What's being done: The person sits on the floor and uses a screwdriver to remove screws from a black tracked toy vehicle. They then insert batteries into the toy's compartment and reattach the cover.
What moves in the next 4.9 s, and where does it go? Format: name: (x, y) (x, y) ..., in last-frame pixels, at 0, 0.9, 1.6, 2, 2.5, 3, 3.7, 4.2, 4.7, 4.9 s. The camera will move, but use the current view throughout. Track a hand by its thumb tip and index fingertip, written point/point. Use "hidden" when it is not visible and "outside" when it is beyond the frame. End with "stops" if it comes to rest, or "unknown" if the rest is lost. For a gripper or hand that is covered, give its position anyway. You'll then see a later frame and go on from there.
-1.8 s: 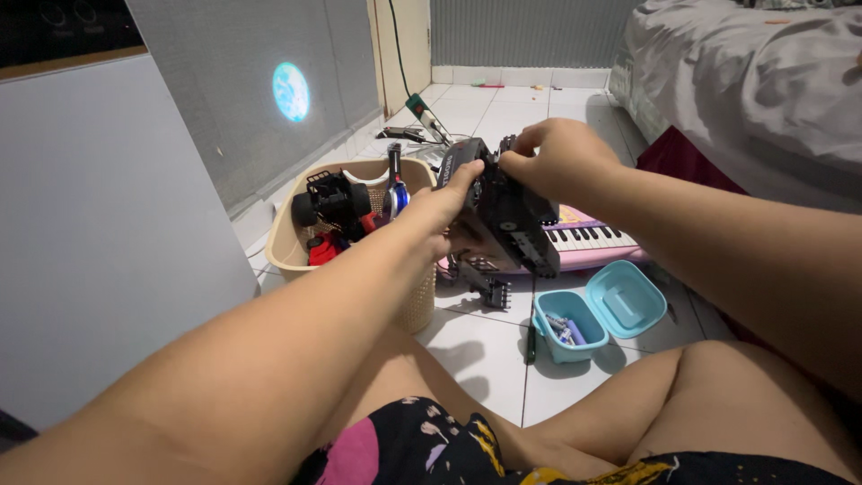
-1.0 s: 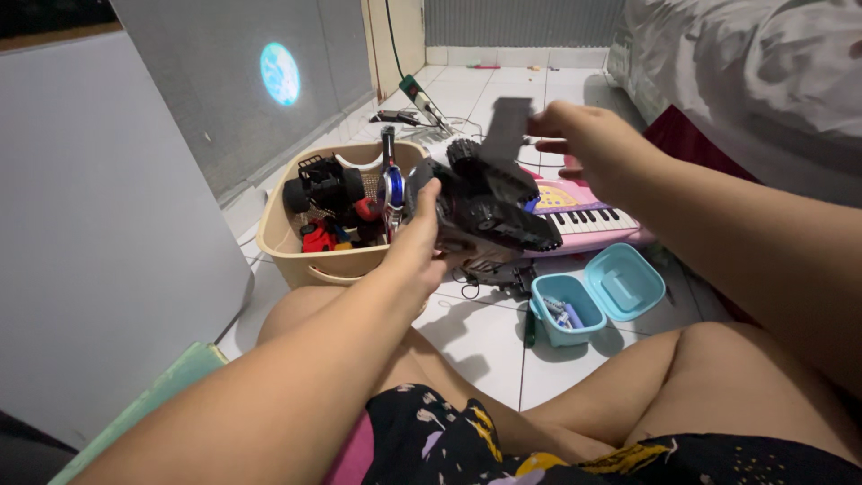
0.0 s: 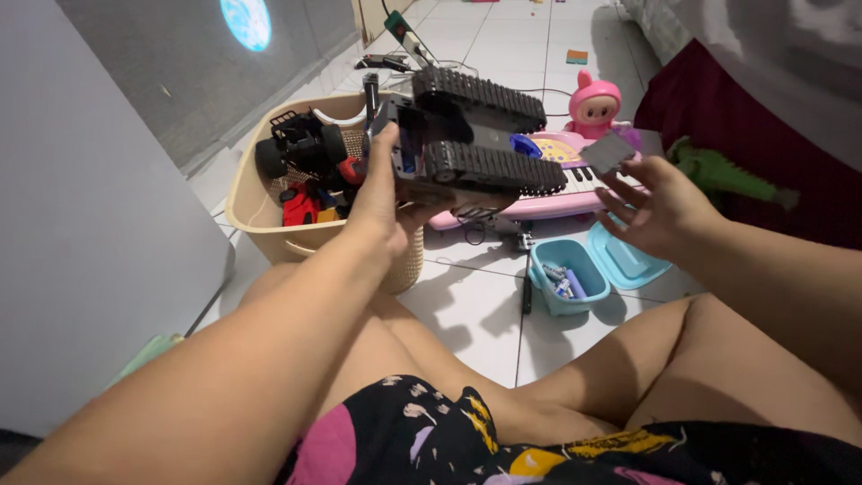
black tracked toy excavator: (466, 145) (457, 156) (487, 167) (503, 127) (542, 104) (542, 194) (536, 208) (534, 215) (528, 206) (530, 209)
dark gray battery cover: (606, 152) (571, 282) stops
blue wired battery pack: (407, 155) (398, 171) hidden hidden (511, 167) (511, 250) (503, 259) (505, 266) hidden hidden
left hand: (390, 129)/(417, 155) (380, 149)/(413, 172) (431, 155)/(453, 169) (441, 106)/(477, 133) (433, 57)/(500, 126) (493, 238)/(497, 238) (488, 256)/(494, 251) (490, 261)/(495, 261) stops
right hand: (632, 167)/(629, 171) (647, 229)/(635, 223) (562, 143)/(506, 195) (574, 84)/(537, 129) (616, 51)/(605, 69) (577, 154)/(566, 162) (563, 175)/(556, 183) (574, 162)/(577, 167) (518, 265)/(520, 258) (519, 265)/(521, 261)

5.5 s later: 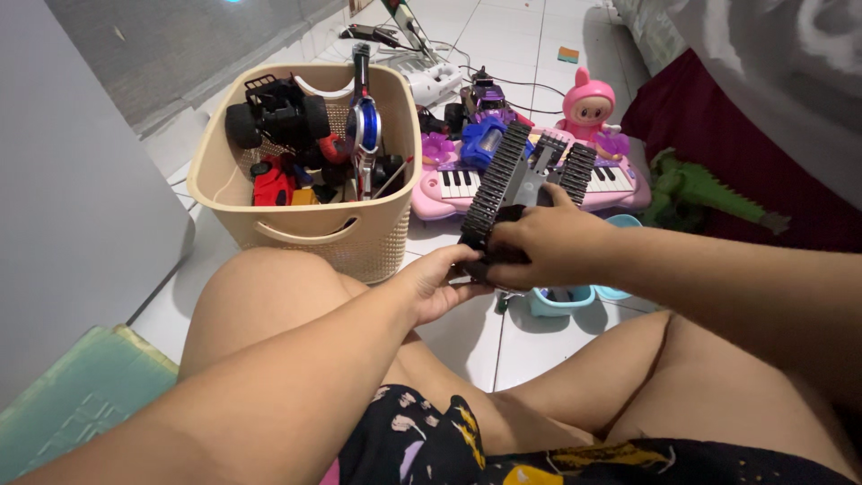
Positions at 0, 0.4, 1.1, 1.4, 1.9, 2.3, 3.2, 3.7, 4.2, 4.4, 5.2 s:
black tracked toy excavator: (523, 202) (523, 204) (519, 190) (520, 183) (523, 181) (526, 181) (517, 178) (512, 183) (519, 191) (517, 194) (510, 188)
blue wired battery pack: hidden hidden hidden (498, 204) (513, 206) (527, 208) (562, 83) (620, 118) (532, 152) (531, 164) (515, 151)
left hand: (474, 253)/(483, 253) (476, 248)/(485, 248) (476, 212)/(482, 216) (478, 197)/(483, 203) (482, 189)/(487, 200) (481, 192)/(483, 200) (471, 196)/(475, 204) (468, 207)/(474, 216) (476, 221)/(484, 230) (474, 225)/(484, 233) (460, 223)/(472, 233)
right hand: (505, 279)/(502, 254) (510, 266)/(500, 249) (510, 231)/(509, 205) (520, 214)/(520, 178) (509, 206)/(526, 172) (523, 197)/(521, 182) (586, 79)/(563, 94) (622, 110)/(602, 116) (529, 150)/(547, 128) (532, 147)/(548, 138) (556, 296)/(554, 303)

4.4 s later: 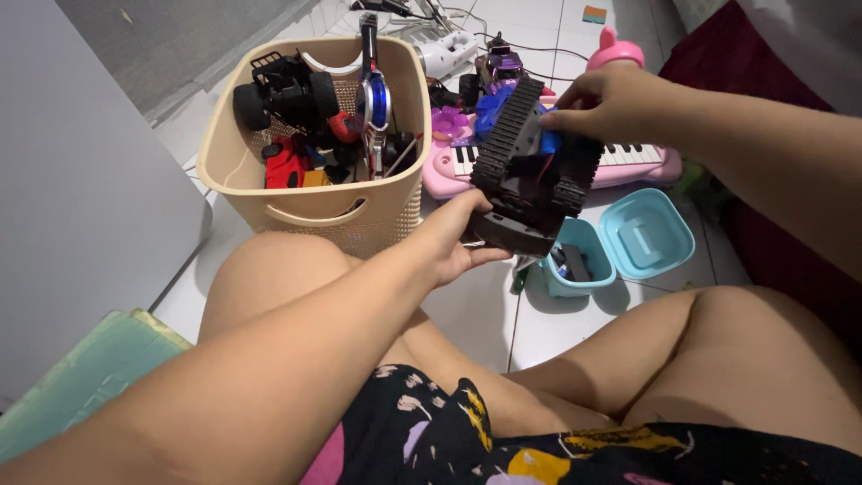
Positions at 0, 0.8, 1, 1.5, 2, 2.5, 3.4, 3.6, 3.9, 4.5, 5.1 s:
dark gray battery cover: (575, 263) (570, 264) (596, 236) (579, 233) (576, 273) stops
blue wired battery pack: (550, 135) (531, 121) (521, 124) (526, 128) (528, 128) (530, 130) (535, 136) (536, 138) (536, 138) (543, 136) (544, 130)
lavender cylindrical battery: hidden hidden (580, 264) (580, 264) (590, 239) (601, 212) (647, 207) (637, 229) (617, 240) (597, 261) (593, 269)
left hand: (487, 202)/(499, 210) (473, 200)/(485, 210) (466, 199)/(482, 209) (470, 202)/(484, 213) (469, 201)/(485, 210) (469, 202)/(486, 214) (475, 209)/(489, 221) (476, 211)/(491, 222) (477, 211)/(491, 222) (483, 210)/(496, 220) (485, 205)/(499, 217)
right hand: (551, 117)/(569, 105) (575, 274)/(573, 281) (604, 227)/(594, 233) (608, 223)/(592, 227) (579, 249)/(583, 251) (595, 202)/(583, 201) (640, 189)/(636, 208) (634, 216)/(630, 223) (628, 224)/(607, 232) (596, 256)/(583, 266) (613, 243)/(612, 251)

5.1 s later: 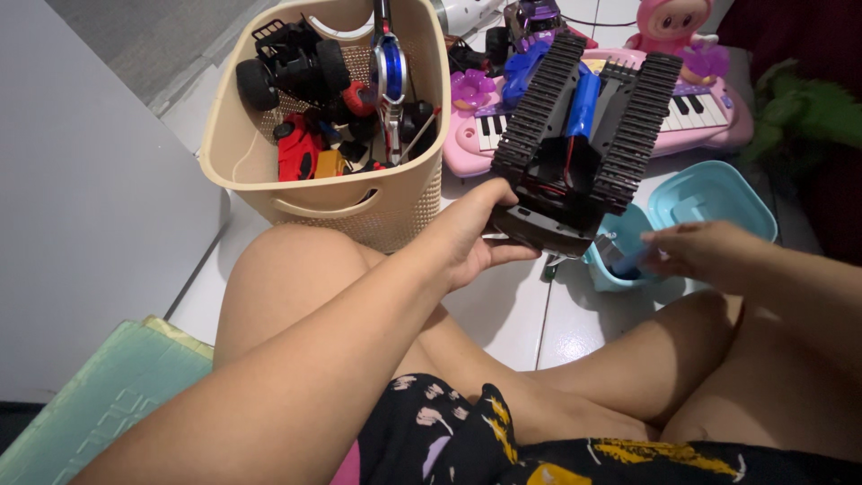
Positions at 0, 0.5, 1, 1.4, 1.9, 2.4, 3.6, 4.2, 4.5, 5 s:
black tracked toy excavator: (576, 148) (587, 149) (601, 122) (607, 120) (597, 91) (559, 177) (514, 252) (529, 270) (522, 259) (510, 237)
blue wired battery pack: (583, 105) (601, 113) (665, 56) (679, 46) (713, 98) (745, 145) (604, 241) (617, 262) (598, 252) (582, 224)
left hand: (511, 194)/(526, 207) (526, 186)/(535, 199) (531, 153)/(537, 166) (534, 143)/(541, 157) (503, 103)/(506, 119) (480, 182)/(484, 190) (448, 258)/(463, 247) (448, 267)/(464, 244) (443, 255)/(454, 247) (475, 212)/(457, 186)
right hand: (656, 229)/(653, 237) (642, 124)/(605, 101) (688, 28)/outside outside outside (642, 128)/(622, 128) (539, 202)/(536, 211) (549, 237)/(549, 240) (539, 229)/(541, 233) (530, 196)/(530, 197)

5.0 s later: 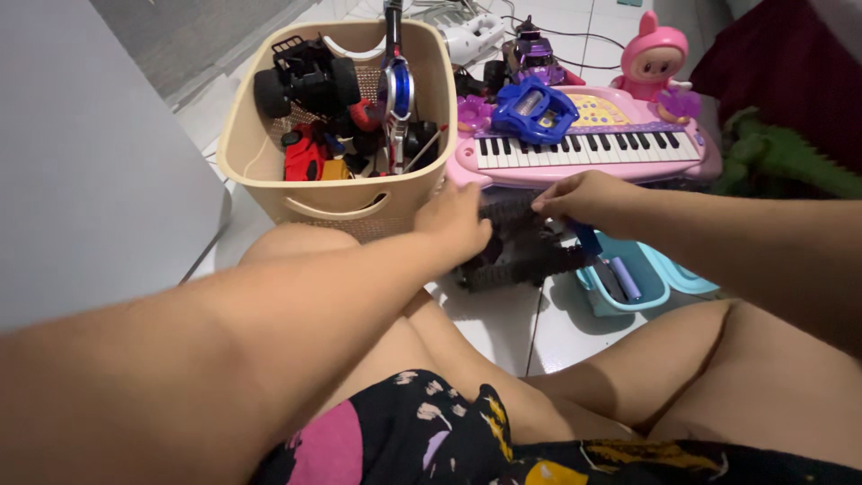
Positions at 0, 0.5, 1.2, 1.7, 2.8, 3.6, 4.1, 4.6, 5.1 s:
black tracked toy excavator: (519, 245) (531, 218) stops
blue wired battery pack: (587, 238) (582, 222) (589, 232) (594, 242) (599, 247) (589, 240) stops
left hand: (485, 221)/(469, 194) (514, 205)/(512, 188) (523, 216)/(520, 208) (525, 215)/(522, 211) (521, 220)/(518, 214) (525, 217)/(514, 223) (525, 218)/(518, 216) stops
right hand: (539, 209)/(538, 210) (546, 195)/(536, 192) (558, 198)/(541, 202) (547, 208)/(542, 220) (539, 218)/(540, 218) (538, 218)/(533, 210) (539, 204)/(537, 221) (536, 210)/(534, 219) (544, 206)/(545, 222)

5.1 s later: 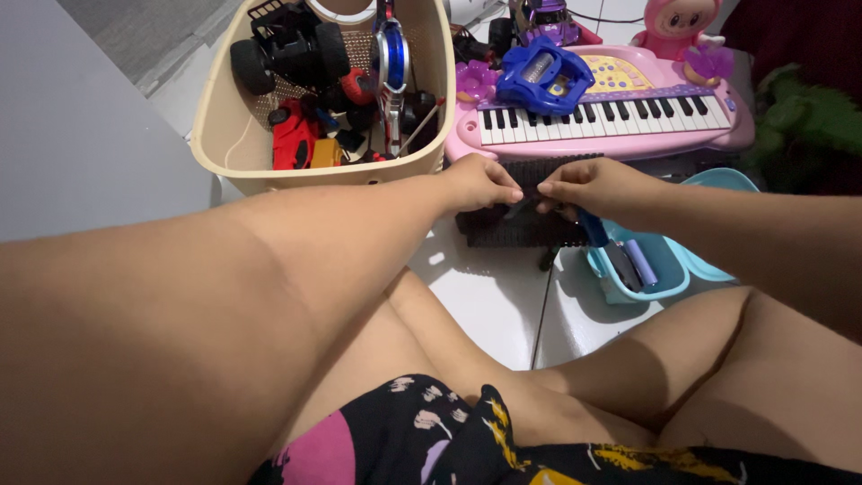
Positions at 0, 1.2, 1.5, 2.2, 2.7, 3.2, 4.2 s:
blue wired battery pack: (593, 226) hidden hidden hidden (637, 272) stops
left hand: (518, 198)/(517, 194) (519, 193)/(514, 189) (513, 195)/(509, 190) (514, 197)/(510, 192) (517, 197)/(510, 193) (494, 183)/(494, 168) (505, 214)/(493, 214)
right hand: (543, 192)/(544, 208) (542, 200)/(545, 194) (550, 203)/(559, 201) (560, 207)/(562, 209) (600, 221)/(579, 222) (601, 196)/(574, 199) (616, 276)/(629, 245)

